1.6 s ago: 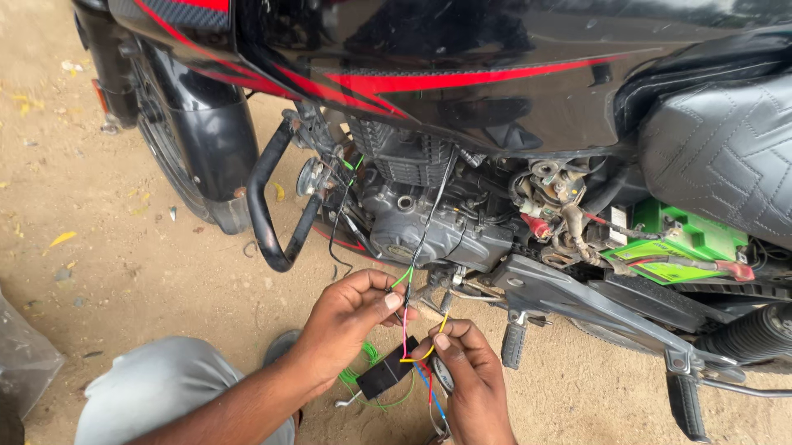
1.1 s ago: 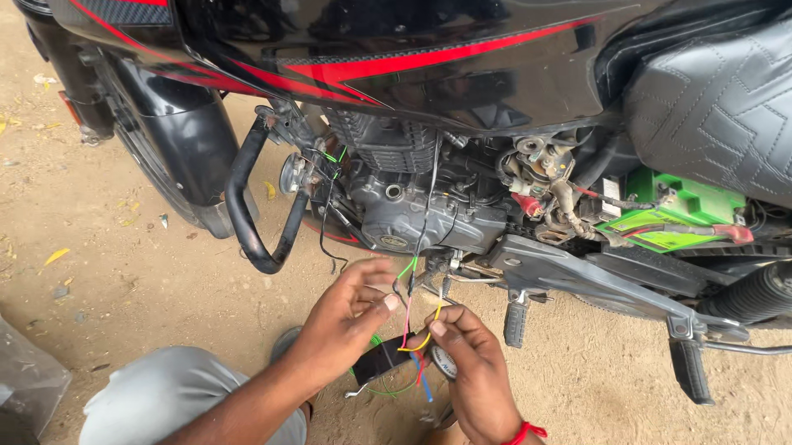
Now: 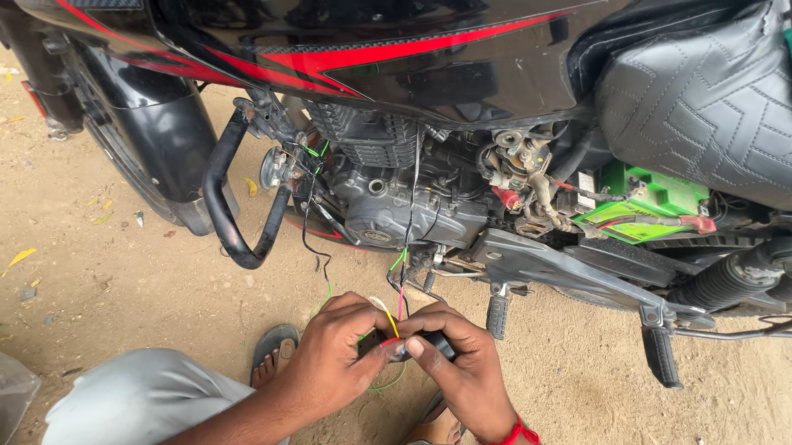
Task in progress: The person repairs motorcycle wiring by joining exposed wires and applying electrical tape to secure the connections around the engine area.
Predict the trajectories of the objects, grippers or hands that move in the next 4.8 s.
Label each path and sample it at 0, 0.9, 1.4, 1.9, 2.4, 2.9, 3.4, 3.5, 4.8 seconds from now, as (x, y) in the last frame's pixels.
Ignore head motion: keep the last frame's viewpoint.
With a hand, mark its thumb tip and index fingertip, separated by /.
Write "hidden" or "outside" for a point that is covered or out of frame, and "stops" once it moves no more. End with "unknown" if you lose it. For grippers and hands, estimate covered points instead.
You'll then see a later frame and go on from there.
black module with coloured wires: (375, 344) (389, 356) (392, 355) (485, 265) (446, 262) (363, 235) (369, 245) stops
roll of black electrical tape: (433, 346) (442, 342) hidden hidden hidden (415, 248) (402, 254) (399, 240) (444, 168)
left hand: (397, 348)/(388, 330) (396, 337)/(390, 328) (394, 366)/(396, 332) (412, 238)/(414, 190) (345, 202)/(331, 172) (358, 177)/(369, 177) (351, 130)/(348, 120) (372, 122)/(374, 119) (365, 113)/(379, 112)
right hand: (411, 343)/(404, 333) (452, 303)/(441, 306) (390, 346)/(400, 298) (503, 257)/(514, 243) (469, 244)/(472, 237) (394, 252)/(398, 227) (393, 217)/(376, 224) (397, 200)/(379, 201) (424, 154)/(438, 132)

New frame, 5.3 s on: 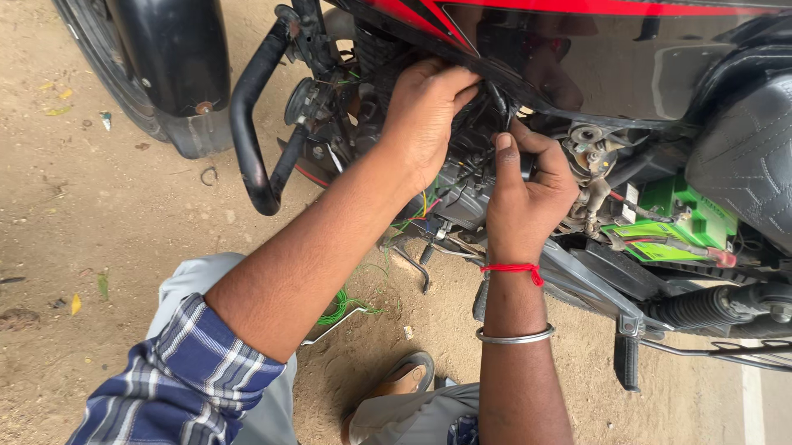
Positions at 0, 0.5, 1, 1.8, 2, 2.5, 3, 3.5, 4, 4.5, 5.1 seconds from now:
roll of black electrical tape: (526, 163) (495, 160) hidden hidden hidden (509, 190) (507, 281) (515, 229) (523, 181) (530, 136) (527, 110)
long thin green wire: (333, 305) (333, 305) (333, 305) (333, 305) (333, 305) (333, 305) (507, 200) (504, 261) (337, 298) stops
left hand: (468, 67)/(483, 63) (489, 82)/(494, 77) (497, 98)/(503, 84) (494, 88)/(505, 81) (496, 88)/(505, 85) (489, 88)/(495, 85) (490, 90)/(497, 85) (499, 92)/(504, 89) (470, 54)/(479, 49) (465, 61)/(464, 53) (455, 61)/(460, 57)
right hand: (507, 138)/(512, 135) (508, 113)/(500, 100) (505, 109)/(509, 104) (515, 117)/(523, 128) (497, 120)/(513, 122) (493, 181)/(507, 177) (487, 268)/(484, 260) (462, 367)/(456, 356) (482, 126)/(536, 107) (521, 128)/(541, 117) (533, 128)/(543, 112)

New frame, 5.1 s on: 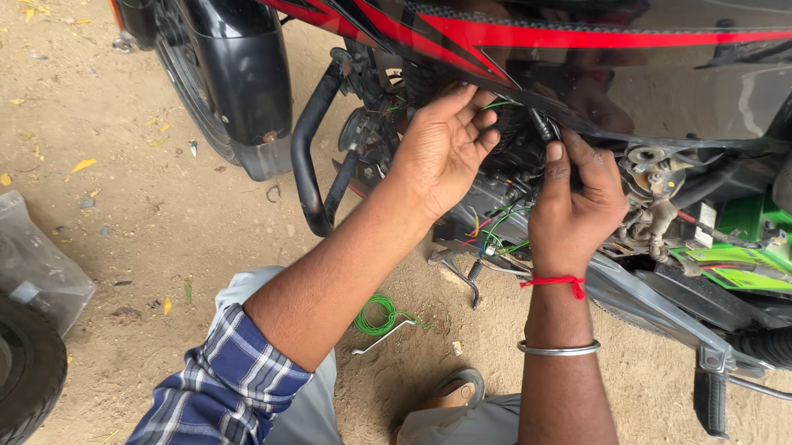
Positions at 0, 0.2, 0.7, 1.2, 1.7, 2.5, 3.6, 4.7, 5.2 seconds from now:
roll of black electrical tape: (547, 129) (539, 127) (598, 243) (426, 331) (474, 313) (486, 353) (495, 360) (461, 233) (460, 191)
left hand: (469, 88)/(475, 84) (458, 84)/(459, 82) (453, 87)/(455, 90) (475, 82)/(482, 82) (486, 141)/(486, 150) (479, 383)/(494, 341) (477, 365)/(479, 345) (439, 148)/(459, 153) (462, 59)/(462, 62)
right hand: (554, 146)/(564, 130) (550, 149)/(559, 131) (593, 222)/(637, 202) (458, 305)/(437, 308) (466, 329)/(504, 276) (464, 368)/(521, 323) (478, 384)/(499, 322) (480, 212)/(464, 210) (486, 165)/(475, 160)

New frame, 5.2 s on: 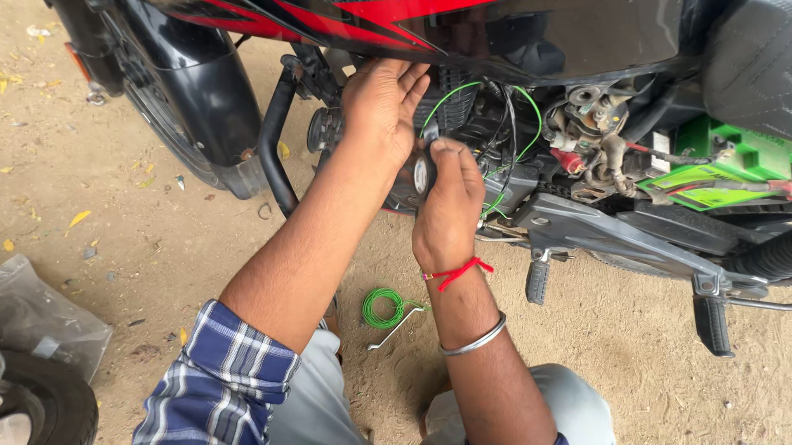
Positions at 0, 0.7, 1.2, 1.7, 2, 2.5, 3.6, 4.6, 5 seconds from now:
roll of black electrical tape: (422, 173) (387, 117) (389, 92) (378, 105) (385, 103) (389, 76) (369, 120) (395, 64) (370, 104)
left hand: (402, 45)/(404, 48) (380, 58)/(377, 57) (374, 55)/(382, 55) (374, 59)/(377, 52) (374, 59)/(381, 59) (364, 68)/(373, 75) (374, 66)/(367, 73) (367, 62)/(373, 73) (371, 62)/(372, 77)
right hand: (441, 143)/(430, 140) (402, 93)/(393, 89) (406, 67)/(398, 69) (390, 78)/(383, 74) (413, 65)/(389, 77) (415, 75)/(393, 86) (391, 118)/(382, 121) (390, 62)/(407, 59) (383, 90)/(369, 97)

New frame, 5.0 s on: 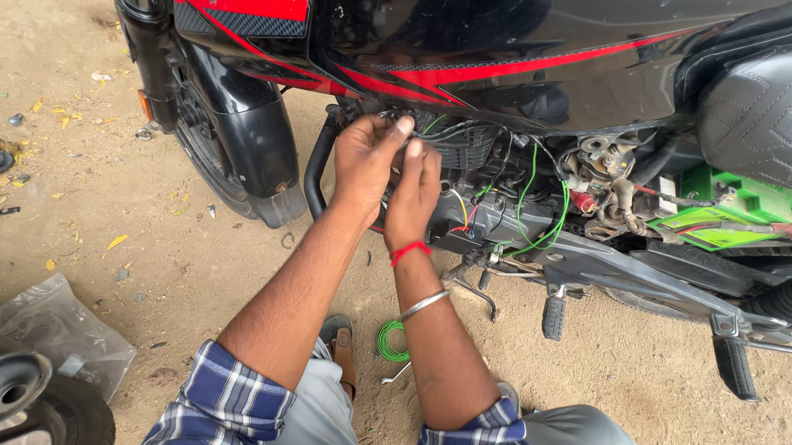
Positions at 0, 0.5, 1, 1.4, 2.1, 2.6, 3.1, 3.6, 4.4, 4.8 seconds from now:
black module with coloured wires: (454, 241) (454, 241) (454, 241) (454, 241) (454, 241) (550, 354) (634, 329) (568, 347) (648, 262) (574, 262)
roll of black electrical tape: (402, 155) (408, 169) (567, 210) (561, 219) (552, 234) hidden hidden hidden hidden hidden
long thin green wire: (394, 340) (394, 340) (394, 340) (394, 340) (394, 340) (394, 340) (394, 340) (519, 244) (464, 288) (488, 287)
left hand: (406, 122)/(406, 133) (416, 133)/(410, 148) (409, 136)/(412, 125) (455, 137)/(455, 130) (473, 134)/(484, 129) (477, 147)/(491, 134) (506, 176)/(503, 152) (524, 274)/(526, 288) (469, 319)/(459, 311) (438, 294)/(422, 278)
right hand: (415, 143)/(402, 149) (424, 155)/(414, 167) (527, 198)/(554, 181) (539, 195)/(578, 162) (522, 221)/(542, 202) (579, 267)/(561, 271) (670, 232)/(650, 236) (617, 259)/(594, 266) (673, 204)/(678, 195) (629, 220)/(636, 213)

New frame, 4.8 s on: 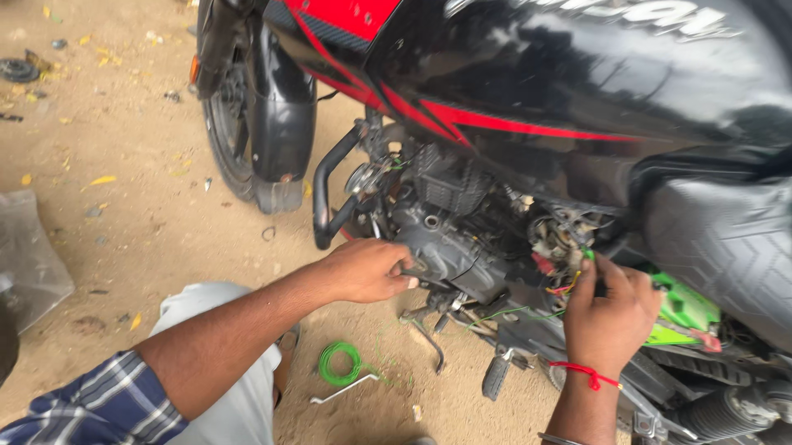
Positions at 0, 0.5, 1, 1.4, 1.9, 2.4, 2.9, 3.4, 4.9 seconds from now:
long thin green wire: (452, 309) (341, 348) stops
left hand: (411, 285)/(400, 269) (315, 184)/(324, 194) (363, 160)/(373, 161) (389, 155)/(391, 171) (402, 153)/(406, 165) (408, 156)/(410, 168) (410, 152)/(415, 163) (421, 176)/(423, 187) (404, 153)/(403, 164)
right hand: (589, 267)/(596, 263) (440, 272)/(443, 249) (395, 186)/(406, 170) (395, 190)/(409, 179) (389, 195)/(397, 184) (389, 205)/(390, 197) (377, 226)/(386, 207) (386, 208)/(383, 196) (390, 284)/(378, 281)

